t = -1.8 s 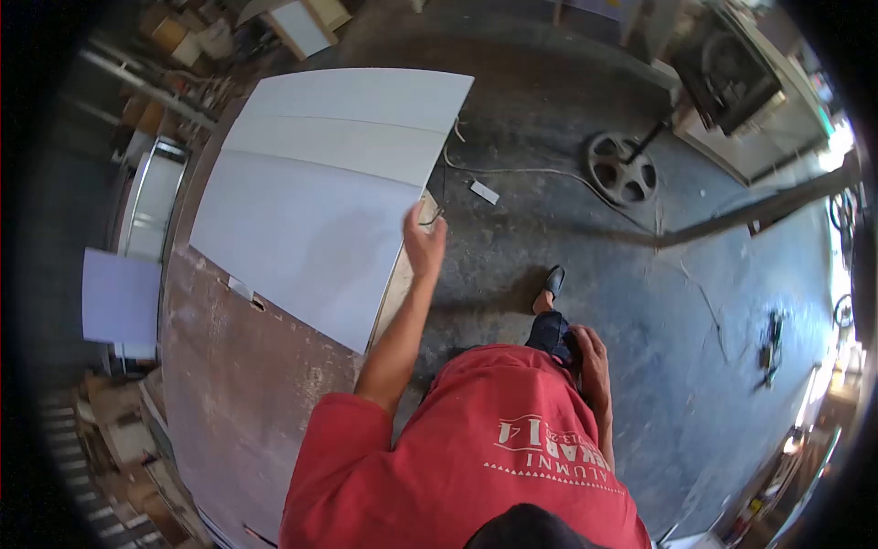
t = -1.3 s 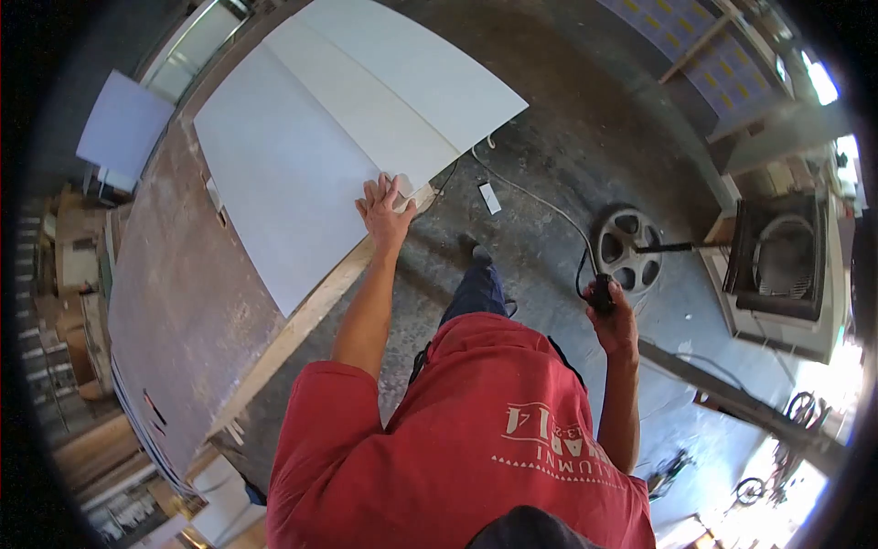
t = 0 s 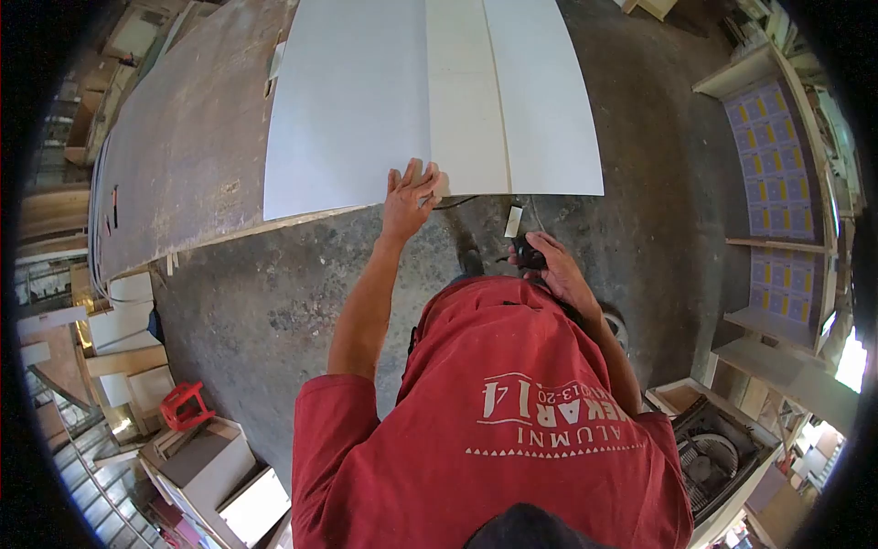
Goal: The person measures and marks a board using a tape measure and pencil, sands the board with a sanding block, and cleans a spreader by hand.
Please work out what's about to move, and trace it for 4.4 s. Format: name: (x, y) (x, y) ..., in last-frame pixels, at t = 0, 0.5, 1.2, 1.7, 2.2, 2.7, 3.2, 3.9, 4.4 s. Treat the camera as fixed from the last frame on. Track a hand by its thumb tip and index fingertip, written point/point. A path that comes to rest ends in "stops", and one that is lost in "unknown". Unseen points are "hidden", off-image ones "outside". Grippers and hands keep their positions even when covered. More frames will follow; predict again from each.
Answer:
black tape measure with yellow blade: (528, 253) (520, 250) (651, 225) (657, 199) (649, 189) stops
long narrow cream plywood strip: (462, 85) (463, 88) (470, 89) (469, 97) (472, 115) stops
left hand: (438, 197)/(440, 174) (491, 242)/(494, 239) (458, 195)/(458, 199) (464, 187)/(470, 197) (467, 185)/(471, 196) (469, 186)/(459, 198) (468, 188)/(435, 189) stops
right hand: (534, 236)/(525, 240) (516, 255)/(518, 244) (645, 232)/(641, 214) (655, 203)/(649, 187) (646, 192)/(641, 176) stops

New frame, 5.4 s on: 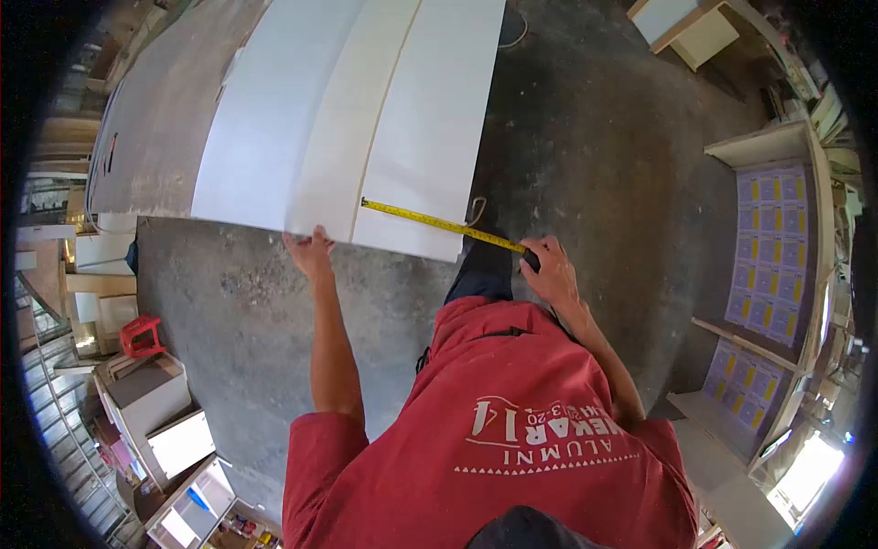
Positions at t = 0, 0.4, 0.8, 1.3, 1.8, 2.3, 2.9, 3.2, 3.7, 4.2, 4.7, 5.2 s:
black tape measure with yellow blade: (531, 258) (588, 135) (594, 46) outside outside outside outside outside outside outside outside outside
long narrow cream plywood strip: (350, 99) (365, 78) (376, 70) (366, 74) (372, 93) (365, 95) (364, 95) (363, 93) (364, 93) (363, 93) stops
left hand: (319, 227)/(285, 230) (320, 231)/(293, 242) (318, 238)/(311, 243) (317, 243)/(309, 250) (313, 253)/(306, 262) stops
right hand: (525, 261)/(527, 242) (581, 139)/(583, 121) (587, 46)/(588, 34) outside outside outside outside outside outside outside outside outside

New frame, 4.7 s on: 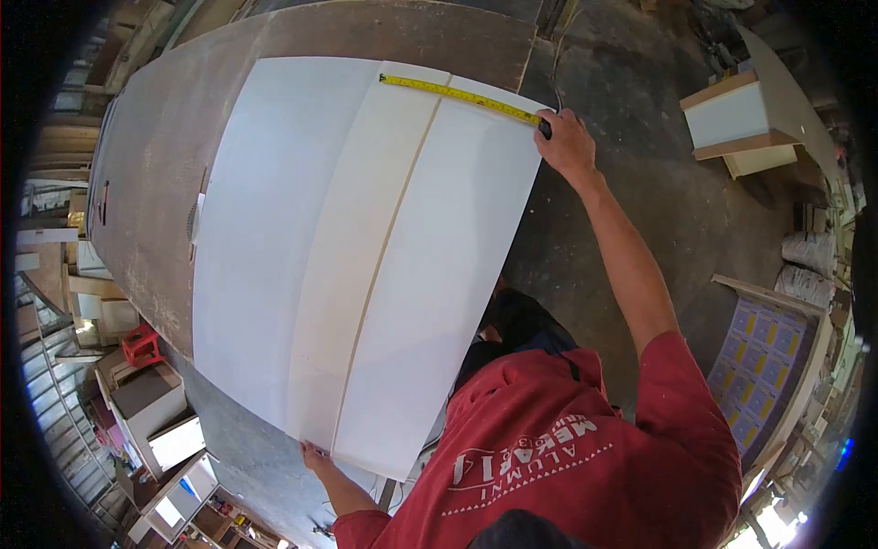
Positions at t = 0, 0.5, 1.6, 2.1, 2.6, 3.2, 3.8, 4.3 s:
black tape measure with yellow blade: (545, 128) (535, 125) (604, 162) (604, 161) (604, 162) (604, 162) (598, 261) (506, 440)
long narrow cream plywood strip: (350, 247) (349, 248) (349, 239) (351, 238) (350, 239) (350, 238) (335, 270) (320, 357)
right hand: (539, 133)/(543, 114) (529, 130)/(533, 112) (599, 163)/(603, 145) (598, 162)/(602, 144) (599, 162)/(602, 144) (598, 162)/(602, 145) (586, 262)/(598, 243) (499, 445)/(502, 426)

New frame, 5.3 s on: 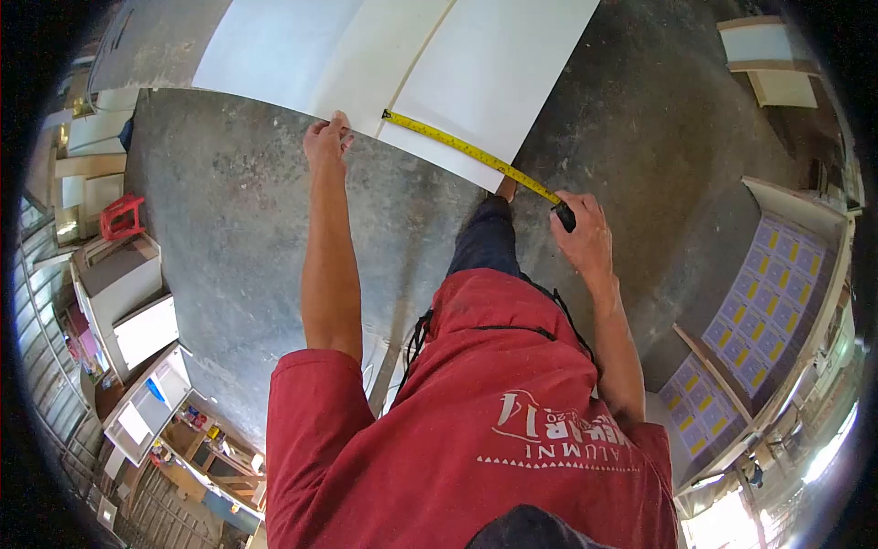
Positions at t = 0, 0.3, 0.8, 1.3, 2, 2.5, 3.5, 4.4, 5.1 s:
black tape measure with yellow blade: (564, 215) (563, 217) (575, 236) (569, 242) (459, 146) (360, 42) (373, 35) stops
short black pencil: hidden hidden hidden hidden (166, 71) (297, 14) outside outside (436, 18)
long narrow cream plywood strip: (377, 48) (376, 51) (408, 9) outside stops
right hand: (557, 217)/(563, 194) (555, 217)/(561, 194) (565, 238)/(582, 204) (558, 253)/(575, 223) (438, 156)/(452, 116) (343, 44)/(348, 16) outside outside (440, 26)/(441, 31)

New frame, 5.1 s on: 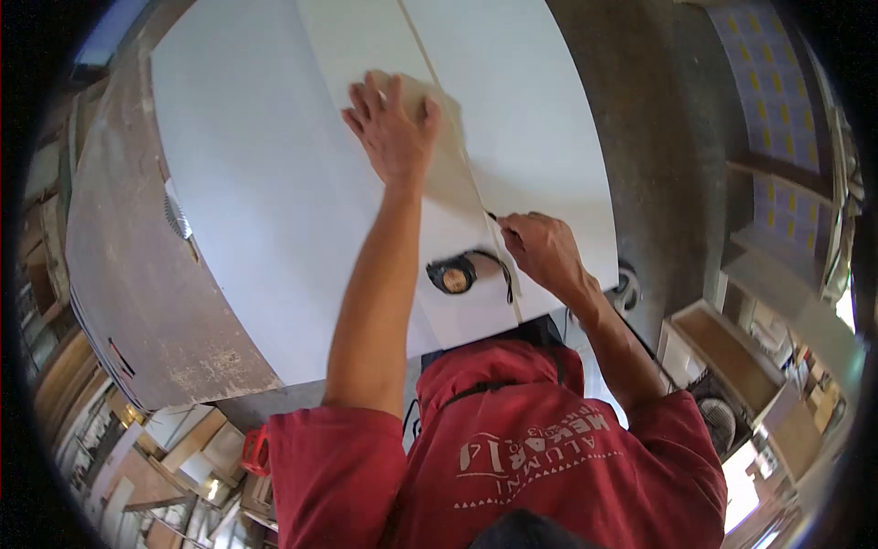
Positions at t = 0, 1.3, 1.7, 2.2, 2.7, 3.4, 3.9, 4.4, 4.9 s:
short black pencil: (494, 217) (516, 295) (533, 329) (326, 156) (324, 126) outside outside outside (391, 85)
left hand: (430, 102)/(400, 76) (425, 100)/(393, 76) (422, 100)/(393, 77) (411, 104)/(382, 84) (415, 102)/(392, 84) (413, 97)/(383, 72) stops
right hand: (511, 227)/(512, 229) (530, 314)/(524, 304) (549, 339)/(542, 330) (333, 133)/(332, 132) (313, 116)/(317, 114) outside outside (280, 21)/(275, 20) (403, 97)/(394, 90)

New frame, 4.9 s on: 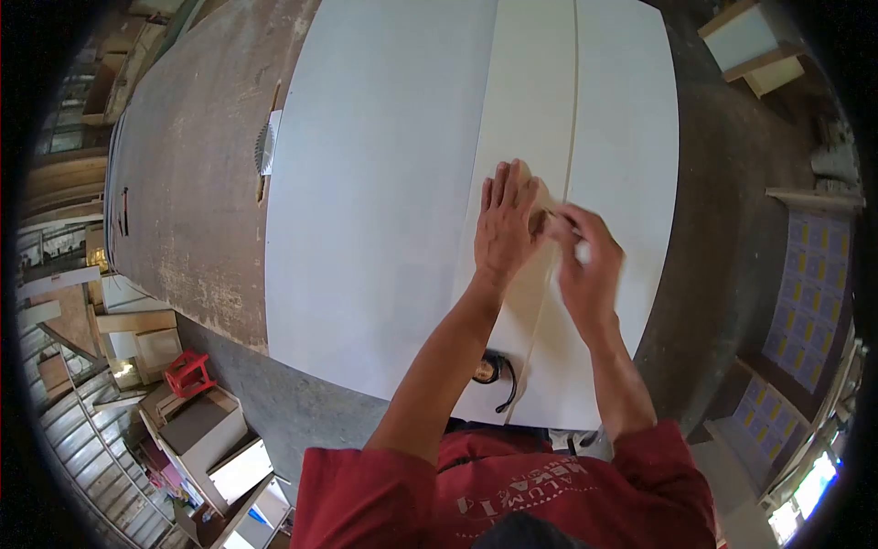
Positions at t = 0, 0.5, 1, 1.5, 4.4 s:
short black pencil: (551, 214) (442, 299) (452, 236) hidden hidden
right hand: (555, 231)/(551, 220) (432, 346)/(432, 323) (436, 269)/(444, 245) (421, 349)/(430, 334) (467, 422)/(477, 407)

